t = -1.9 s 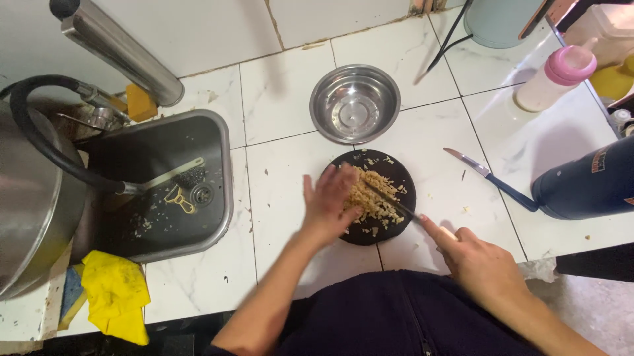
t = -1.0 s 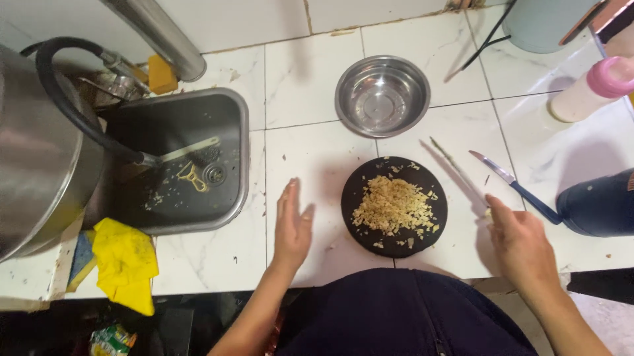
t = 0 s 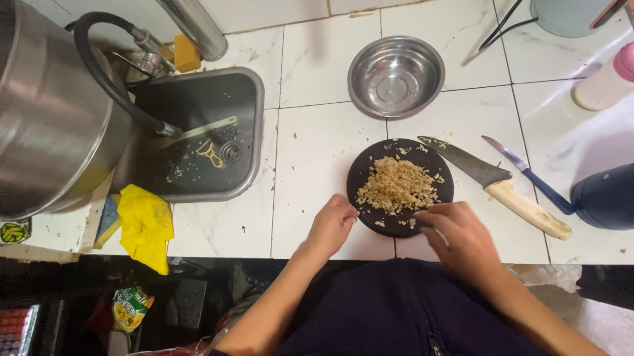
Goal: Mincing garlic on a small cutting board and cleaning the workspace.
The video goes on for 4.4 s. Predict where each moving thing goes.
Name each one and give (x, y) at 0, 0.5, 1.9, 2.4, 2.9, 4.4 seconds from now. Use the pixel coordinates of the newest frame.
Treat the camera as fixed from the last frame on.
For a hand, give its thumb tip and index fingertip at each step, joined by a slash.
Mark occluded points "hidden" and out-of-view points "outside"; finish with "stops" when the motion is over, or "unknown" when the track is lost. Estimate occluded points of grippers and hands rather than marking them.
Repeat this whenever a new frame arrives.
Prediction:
yellow cleaning cloth: (146, 226) (146, 226) (132, 218) (194, 225) (223, 211) (214, 135)
black flexible faucet spout: (92, 67) (92, 67) (92, 67) (92, 67) (92, 67) (43, 6)
left hand: (355, 220)/(356, 216) (331, 226)/(328, 214) (152, 233)/(147, 235) (237, 217)/(209, 203) (257, 213)/(250, 194) (204, 127)/(202, 111)
right hand: (425, 227)/(420, 217) (339, 213)/(347, 215) (462, 176)/(460, 164) (460, 181)/(468, 162) (313, 205)/(309, 182) (47, 11)/(68, 45)

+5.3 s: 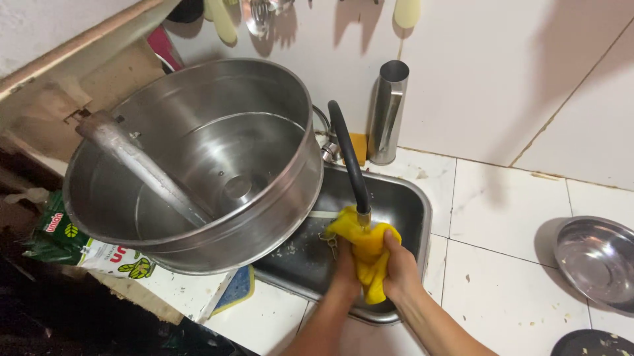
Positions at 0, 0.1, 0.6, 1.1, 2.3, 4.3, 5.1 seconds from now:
yellow cleaning cloth: (368, 251) (363, 252) (370, 242) (367, 227) (333, 273) (389, 263) (363, 252)
left hand: (345, 238)/(358, 231) (339, 235)/(356, 230) (379, 266)/(364, 239) (351, 231)/(360, 232) (301, 262)/(314, 267) (372, 258)/(375, 253) (338, 223)/(315, 221)
right hand: (391, 233)/(375, 235) (389, 232)/(374, 236) (376, 232)/(371, 223) (355, 226)/(358, 231) (353, 257)/(352, 245) outside (381, 236)/(374, 238)

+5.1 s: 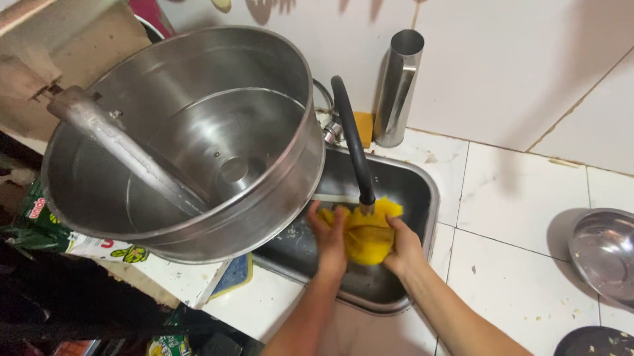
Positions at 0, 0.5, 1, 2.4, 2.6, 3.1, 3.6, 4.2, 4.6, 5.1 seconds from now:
yellow cleaning cloth: (367, 233) (379, 237) hidden (328, 248) (324, 247) (423, 275) (526, 258) (421, 312) (449, 319) (455, 321)
round black cutting board with minced garlic: (597, 343) (597, 343) (597, 343) (597, 343) (597, 343) (597, 343) (597, 343) (597, 343) outside outside
left hand: (341, 204)/(316, 200) (394, 255)/(380, 219) (360, 213)/(363, 217) (302, 235)/(307, 230) (310, 239)/(320, 236) (437, 233)/(468, 206) (455, 222)/(468, 218) (440, 354)/(449, 290) outside/(500, 312) outside/(510, 316)
right hand: (386, 217)/(378, 219) (385, 209)/(375, 217) (367, 214)/(363, 223) (331, 155)/(315, 140) (356, 185)/(348, 164) (430, 271)/(431, 227) (622, 270)/(608, 248) outside outside outside

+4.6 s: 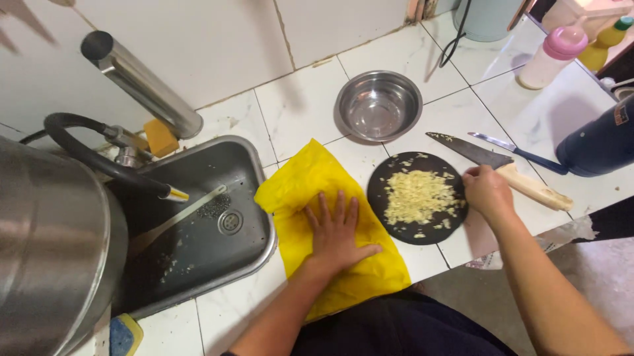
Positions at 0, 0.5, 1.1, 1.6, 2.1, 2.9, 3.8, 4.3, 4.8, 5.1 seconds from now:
large knife with cream handle: (500, 165) (500, 165) (500, 165) (500, 165) (500, 165) (500, 165) (439, 215) (437, 210) (437, 199) (439, 201)
yellow cleaning cloth: (327, 232) (333, 229) (373, 215) (387, 207) (394, 208) (402, 203) (408, 199) stops
round black cutting board with minced garlic: (417, 198) (420, 200) (507, 159) (530, 152) (454, 194) (398, 202) stops
left hand: (379, 250)/(353, 199) (384, 249)/(361, 197) (419, 226)/(389, 185) (466, 234)/(459, 194) (343, 207)/(332, 185) (332, 218)/(318, 201) (388, 253)/(368, 214) (392, 252)/(367, 213) (394, 245)/(368, 205) (397, 241)/(366, 201)
right hand: (464, 178)/(471, 179) (461, 181)/(465, 172) (577, 154)/(579, 143) (596, 142)/(595, 127) (489, 173)/(491, 159) (444, 184)/(436, 164) (463, 221)/(452, 202) (450, 219)/(455, 201) (452, 214)/(458, 197) (453, 211)/(456, 193)

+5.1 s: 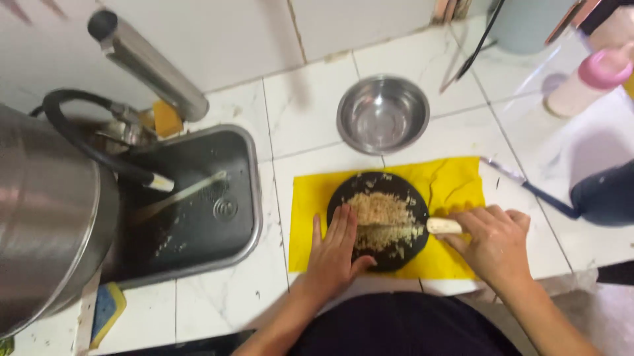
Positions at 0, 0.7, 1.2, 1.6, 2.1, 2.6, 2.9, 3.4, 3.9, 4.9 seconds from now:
large knife with cream handle: (422, 226) (416, 214) (415, 219) (415, 220) (413, 210) (408, 203) (413, 201) (418, 210) (421, 200) (413, 219)
left hand: (374, 258)/(351, 211) (371, 243)/(351, 201) (375, 237)/(355, 194) (376, 234)/(356, 190) (376, 229)/(356, 186) (372, 219)/(354, 181) (375, 225)/(354, 183) (379, 224)/(355, 182) (381, 217)/(360, 177) (377, 236)/(354, 188)
right hand: (441, 236)/(448, 217) (434, 223)/(446, 208) (441, 217)/(451, 204) (441, 217)/(451, 201) (438, 212)/(451, 196) (433, 201)/(443, 187) (438, 199)/(449, 188) (443, 209)/(453, 191) (441, 201)/(451, 186) (438, 216)/(450, 200)

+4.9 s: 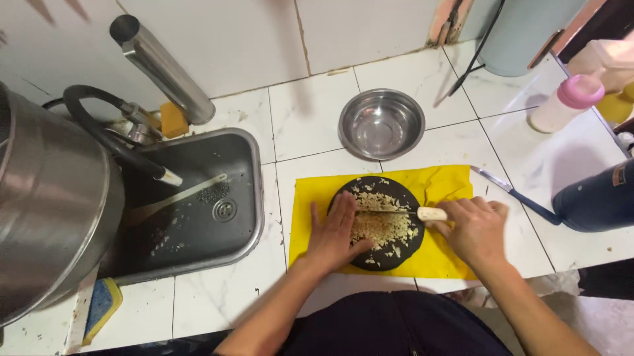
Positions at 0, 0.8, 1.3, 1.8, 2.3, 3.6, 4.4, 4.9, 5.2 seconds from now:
large knife with cream handle: (415, 213) (417, 221) (419, 240) (419, 224) (425, 218) (425, 208) (432, 188) (450, 213) (460, 223)
left hand: (374, 240)/(353, 195) (374, 247)/(353, 200) (363, 270)/(354, 226) (373, 253)/(356, 210) (379, 245)/(362, 200) (380, 233)/(364, 195) (324, 208)/(319, 182) (343, 197)/(345, 175) (353, 197)/(356, 171)
right hand: (432, 221)/(443, 206) (433, 229)/(443, 213) (434, 253)/(444, 237) (438, 237)/(448, 219) (442, 230)/(453, 215) (442, 222)/(453, 208) (446, 200)/(459, 188) (467, 229)/(481, 217) (475, 242)/(490, 233)

